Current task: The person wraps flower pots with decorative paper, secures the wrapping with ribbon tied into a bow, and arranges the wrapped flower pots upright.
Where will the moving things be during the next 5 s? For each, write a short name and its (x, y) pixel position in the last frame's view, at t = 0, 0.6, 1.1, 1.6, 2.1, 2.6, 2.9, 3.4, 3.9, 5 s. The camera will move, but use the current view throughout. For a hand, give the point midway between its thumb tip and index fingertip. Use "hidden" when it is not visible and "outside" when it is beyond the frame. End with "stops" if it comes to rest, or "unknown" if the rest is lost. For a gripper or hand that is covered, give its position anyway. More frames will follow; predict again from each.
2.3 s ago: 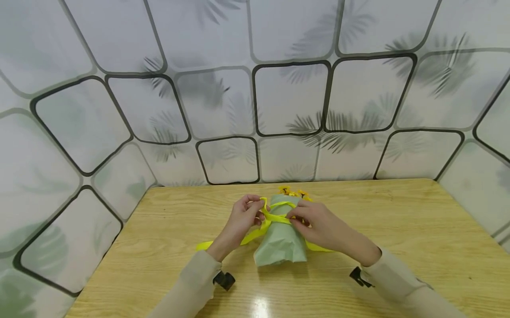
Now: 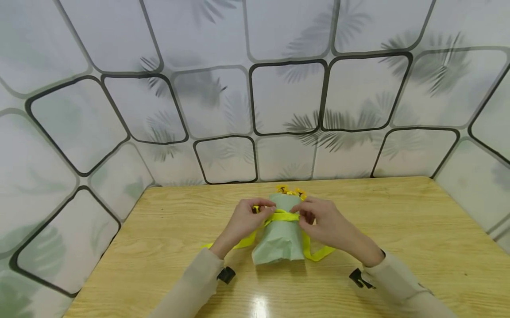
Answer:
left hand: (275, 208) (276, 206) (274, 205) (277, 212) (275, 206) (272, 206) (266, 204) (265, 206) (256, 208) (262, 200)
right hand: (295, 217) (285, 212) (284, 210) (285, 211) (283, 218) (284, 209) (286, 208) (289, 206) (297, 206) (303, 191)

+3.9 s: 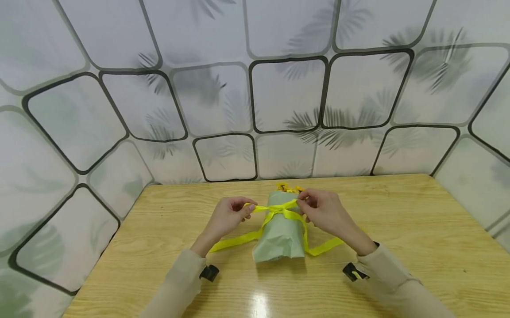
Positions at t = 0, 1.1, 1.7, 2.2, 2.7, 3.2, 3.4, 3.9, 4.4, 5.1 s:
yellow ribbon: (280, 208) (283, 208) (283, 210) (286, 214) (286, 214) (288, 213) (288, 213) (288, 213) (291, 213) (286, 213)
left hand: (256, 206) (262, 198) (262, 198) (264, 203) (262, 206) (265, 206) (258, 202) (269, 225) stops
right hand: (297, 204) (303, 189) (307, 195) (312, 205) (313, 208) (314, 196) (323, 195) (304, 221) (308, 226) (300, 225)

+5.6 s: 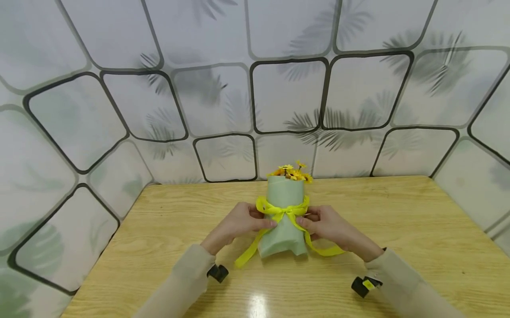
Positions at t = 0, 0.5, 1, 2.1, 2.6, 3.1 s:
green paper-wrapped pot of yellow flowers: (284, 214) (278, 195) (276, 208) (279, 212) stops
yellow ribbon: (284, 211) (279, 211) (277, 227) (280, 232) stops
left hand: (273, 219) (268, 204) (266, 215) (267, 219) (256, 229) (248, 256)
right hand: (296, 216) (290, 195) (289, 209) (290, 211) (292, 216) (326, 239)

